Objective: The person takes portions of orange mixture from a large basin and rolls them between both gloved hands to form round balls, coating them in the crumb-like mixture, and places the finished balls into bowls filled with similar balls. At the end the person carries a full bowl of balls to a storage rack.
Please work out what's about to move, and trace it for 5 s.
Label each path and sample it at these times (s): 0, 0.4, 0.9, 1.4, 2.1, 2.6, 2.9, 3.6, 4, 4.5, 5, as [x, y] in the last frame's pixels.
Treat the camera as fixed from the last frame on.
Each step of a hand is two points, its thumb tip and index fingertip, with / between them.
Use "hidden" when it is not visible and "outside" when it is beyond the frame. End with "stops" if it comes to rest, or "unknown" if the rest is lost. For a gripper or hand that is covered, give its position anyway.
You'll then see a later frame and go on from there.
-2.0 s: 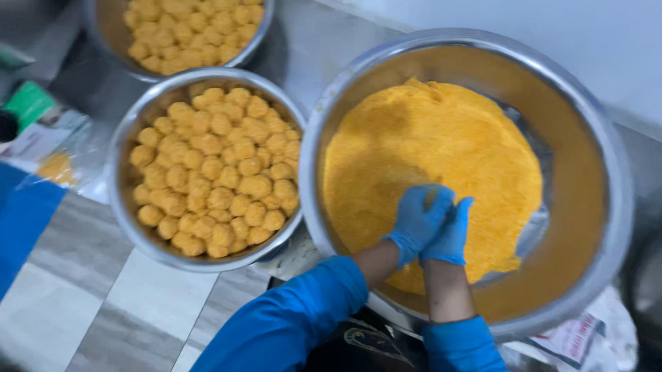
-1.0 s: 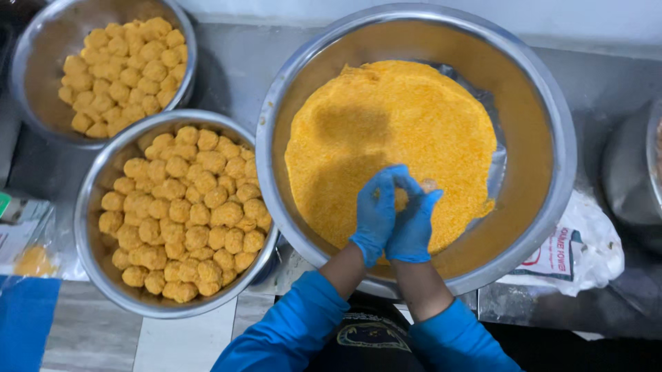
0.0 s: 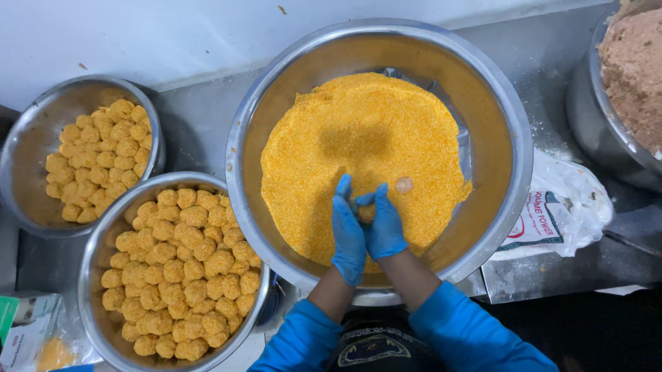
crumb-coated orange ball: [365, 213] [368, 215] [361, 212] [373, 210] [312, 240] [265, 247] [324, 217] [329, 198] [331, 189] [334, 196] [337, 203]
left hand: [337, 201]/[355, 185] [360, 207]/[354, 189] [370, 213]/[358, 188] [302, 205]/[327, 181] [159, 354]/[191, 325] outside/[140, 371] outside/[164, 351] [206, 316]/[231, 300] [293, 215]/[312, 211] [325, 189]/[331, 182] [325, 189]/[337, 182]
right hand: [385, 188]/[362, 195] [379, 197]/[369, 196] [374, 198]/[350, 202] [395, 187]/[370, 194] [301, 232]/[295, 228] [252, 246]/[250, 240] [333, 216]/[345, 196] [319, 210]/[330, 174] [319, 199]/[321, 184] [357, 179]/[343, 180] [339, 191]/[342, 192]

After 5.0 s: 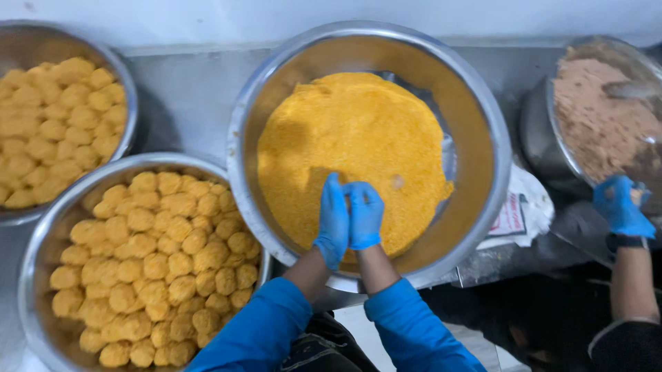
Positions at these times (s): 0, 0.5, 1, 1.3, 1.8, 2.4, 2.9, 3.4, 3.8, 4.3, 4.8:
steel bowl full of orange balls: [145, 274] [145, 274] [145, 274] [145, 274] [145, 274] [126, 325] [129, 304] outside outside outside outside
left hand: [337, 186]/[344, 180] [331, 182]/[353, 181] [343, 228]/[343, 206] [123, 355]/[118, 345] [144, 352]/[166, 339] outside [20, 366]/[44, 362] outside outside outside outside
right hand: [348, 189]/[348, 190] [362, 194]/[354, 194] [348, 183]/[343, 182] [255, 232]/[251, 219] [283, 293]/[295, 272] [252, 275]/[255, 259] [127, 226]/[147, 221] unknown

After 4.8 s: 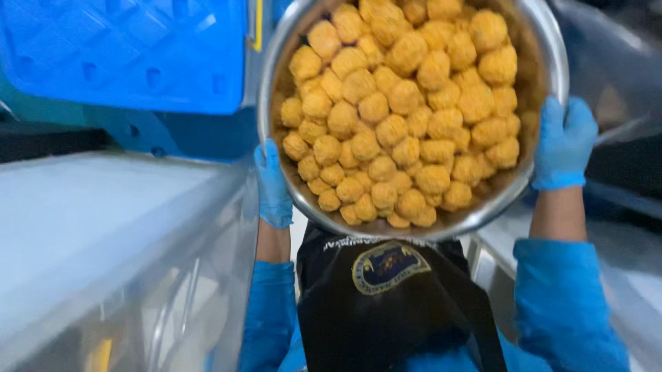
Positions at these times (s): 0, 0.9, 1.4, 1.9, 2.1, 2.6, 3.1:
steel bowl full of orange balls: [412, 98] outside outside outside outside outside outside
left hand: [270, 144]/[277, 141] outside outside outside outside outside outside
right hand: [553, 106]/[551, 118] outside outside outside outside outside outside

